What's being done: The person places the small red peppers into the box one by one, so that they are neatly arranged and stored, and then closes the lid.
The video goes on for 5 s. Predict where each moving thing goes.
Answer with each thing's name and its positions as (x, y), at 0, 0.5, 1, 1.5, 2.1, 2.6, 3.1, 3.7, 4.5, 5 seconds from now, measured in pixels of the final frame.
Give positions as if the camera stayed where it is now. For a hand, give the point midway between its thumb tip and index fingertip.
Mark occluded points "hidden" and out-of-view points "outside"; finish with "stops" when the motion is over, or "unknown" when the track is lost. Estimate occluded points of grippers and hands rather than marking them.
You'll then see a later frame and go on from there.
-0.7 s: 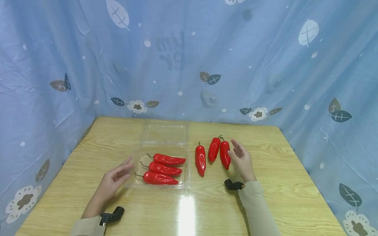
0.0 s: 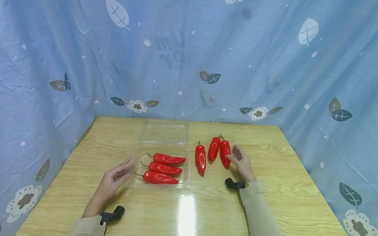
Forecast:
red pepper: (225, 153) (225, 153) (226, 153) (227, 153) (229, 152) (230, 152) (230, 150) (227, 148) (219, 149) (209, 152)
right hand: (233, 151) (229, 151) (227, 150) (228, 150) (231, 151) (233, 150) (233, 148) (230, 146) (220, 147) (210, 151)

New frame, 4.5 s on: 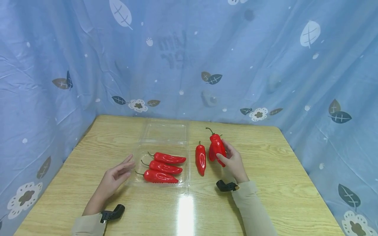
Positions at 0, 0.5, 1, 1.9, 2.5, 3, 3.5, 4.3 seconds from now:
red pepper: (219, 149) (209, 152) (200, 156) (181, 160) (168, 163) (163, 170) stops
right hand: (220, 147) (210, 151) (202, 154) (181, 159) (169, 163) (164, 170) stops

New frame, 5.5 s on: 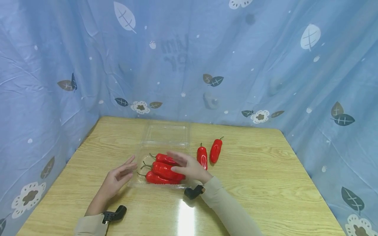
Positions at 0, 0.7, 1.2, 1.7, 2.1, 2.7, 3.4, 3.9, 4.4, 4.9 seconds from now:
red pepper: (216, 151) (216, 151) (216, 151) (216, 151) (216, 149) (217, 149) (221, 148) (221, 145) (217, 144) (207, 144)
right hand: (169, 161) (201, 146) (217, 144) (220, 146) (219, 147) (218, 148) (223, 150) (224, 147) (219, 143) (208, 145)

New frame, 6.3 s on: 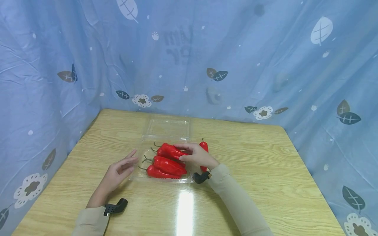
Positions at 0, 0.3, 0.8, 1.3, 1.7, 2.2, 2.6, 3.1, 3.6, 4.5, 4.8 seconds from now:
red pepper: (204, 148) (204, 148) (204, 148) (204, 148) (204, 148) (204, 148) (204, 148) (204, 148) (204, 148) (209, 156) (210, 156)
right hand: (177, 153) (172, 155) (172, 155) (172, 156) (173, 154) (174, 151) (188, 146) (207, 147) (208, 151) stops

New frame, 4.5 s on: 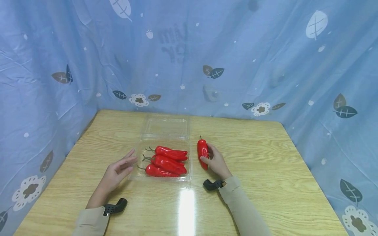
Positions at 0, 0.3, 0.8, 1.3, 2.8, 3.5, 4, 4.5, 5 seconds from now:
red pepper: (203, 153) (204, 153) (205, 151) (204, 149) (178, 140) (171, 142) stops
right hand: (204, 151) (206, 151) (208, 150) (207, 148) (180, 140) (172, 142) (170, 142) (170, 144) (173, 138)

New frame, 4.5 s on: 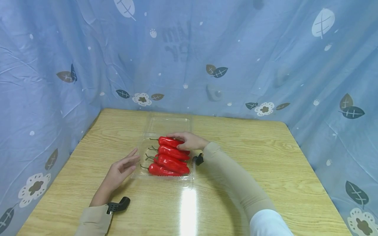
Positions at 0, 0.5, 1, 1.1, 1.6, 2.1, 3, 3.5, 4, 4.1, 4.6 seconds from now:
clear plastic box lid: (169, 125) (169, 125) (169, 125) (169, 125) (169, 125) (169, 125) (170, 122) (169, 116) stops
right hand: (172, 143) (176, 138) (187, 131) (190, 129) (196, 126) (194, 127) (194, 124) (194, 122) (195, 123) (195, 123) (196, 127)

